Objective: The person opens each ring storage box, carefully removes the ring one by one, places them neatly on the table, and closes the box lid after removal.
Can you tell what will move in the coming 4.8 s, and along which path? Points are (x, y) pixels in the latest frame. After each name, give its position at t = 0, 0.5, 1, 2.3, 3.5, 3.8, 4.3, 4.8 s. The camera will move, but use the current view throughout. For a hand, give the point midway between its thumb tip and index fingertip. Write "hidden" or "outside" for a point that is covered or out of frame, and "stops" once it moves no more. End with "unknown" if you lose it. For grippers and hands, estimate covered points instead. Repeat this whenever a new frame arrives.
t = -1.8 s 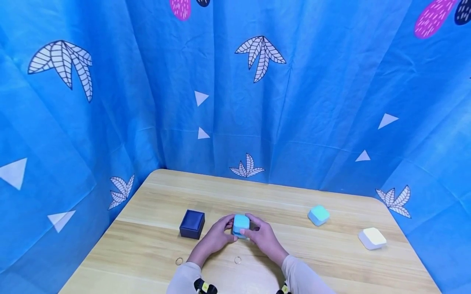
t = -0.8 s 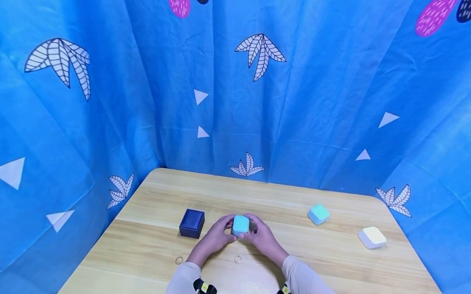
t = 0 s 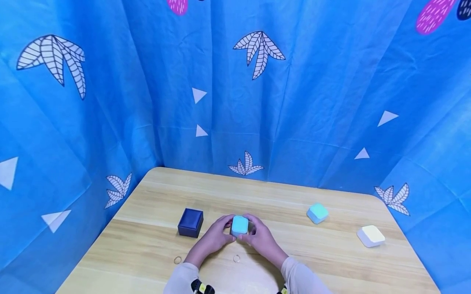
left hand: (233, 227) (237, 222) (244, 214) (286, 212) (307, 208) (311, 209) stops
right hand: (238, 227) (238, 226) (251, 222) (302, 214) (319, 215) stops

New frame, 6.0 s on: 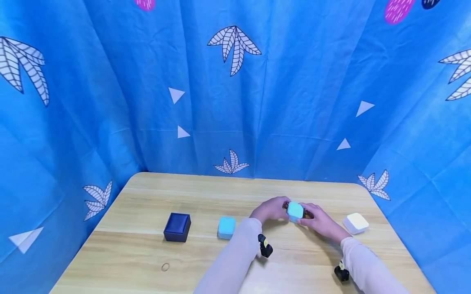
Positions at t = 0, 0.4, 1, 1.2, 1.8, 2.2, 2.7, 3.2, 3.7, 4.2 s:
turquoise ring box: (295, 212) (289, 216) (282, 223) (279, 225) (274, 231) stops
left hand: (289, 214) (283, 219) (274, 225) (272, 228) (268, 233) stops
right hand: (296, 212) (289, 218) (282, 223) (279, 226) (274, 231) (273, 231) (273, 232) (273, 233) (274, 231) (274, 229)

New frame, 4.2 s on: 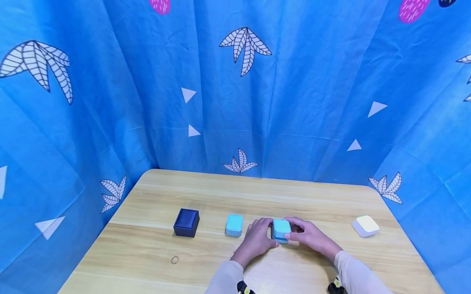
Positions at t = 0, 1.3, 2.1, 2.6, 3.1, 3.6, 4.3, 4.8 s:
right hand: (282, 228) (283, 221) (286, 217) (293, 224) (286, 233) (280, 235) stops

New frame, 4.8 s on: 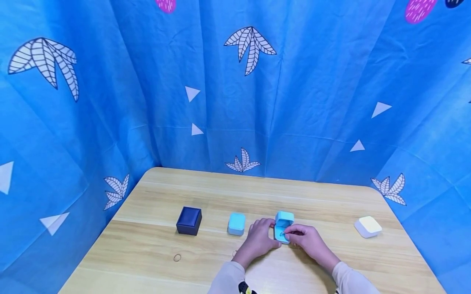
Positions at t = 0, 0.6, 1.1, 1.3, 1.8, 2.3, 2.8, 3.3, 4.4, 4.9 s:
thin metal ring: (283, 234) (284, 235) (286, 234) (285, 235) (286, 238) (285, 247) (283, 260) stops
right hand: (282, 235) (282, 234) (285, 232) (284, 233) (285, 236) (284, 245) (281, 259) (279, 264) (286, 237) (289, 212)

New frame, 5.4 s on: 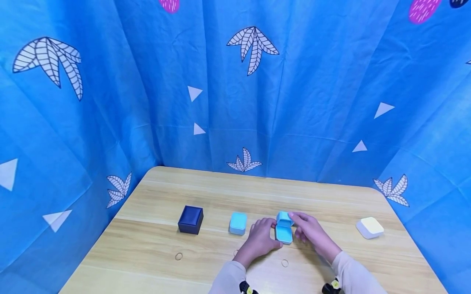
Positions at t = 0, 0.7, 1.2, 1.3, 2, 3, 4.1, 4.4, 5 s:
left hand: (278, 235) (278, 235) (278, 235) (278, 234) (278, 234) (278, 234) (280, 234) (281, 229) (296, 220)
right hand: (287, 215) (286, 217) (285, 220) (285, 220) (286, 225) (284, 231) (283, 231) (286, 226) (303, 218)

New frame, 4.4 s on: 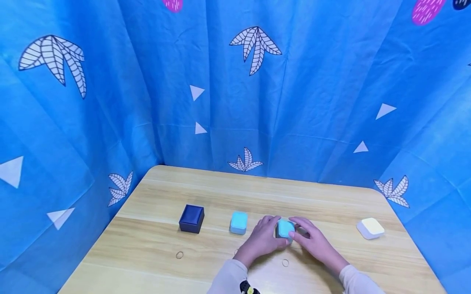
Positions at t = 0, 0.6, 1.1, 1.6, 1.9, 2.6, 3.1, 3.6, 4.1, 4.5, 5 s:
cream ring box: (371, 229) (371, 229) (371, 229) (371, 229) (371, 227) (370, 228) (368, 229) (364, 232) (354, 235) (346, 235) (336, 235)
left hand: (282, 229) (297, 219) (327, 218) (356, 225) (362, 230) (367, 230) (364, 229) (357, 232) (347, 234) (338, 236) (330, 239)
right hand: (287, 226) (304, 218) (335, 215) (371, 219) (380, 226) (377, 232) (375, 234) (371, 236) (358, 237) (349, 236) (339, 236)

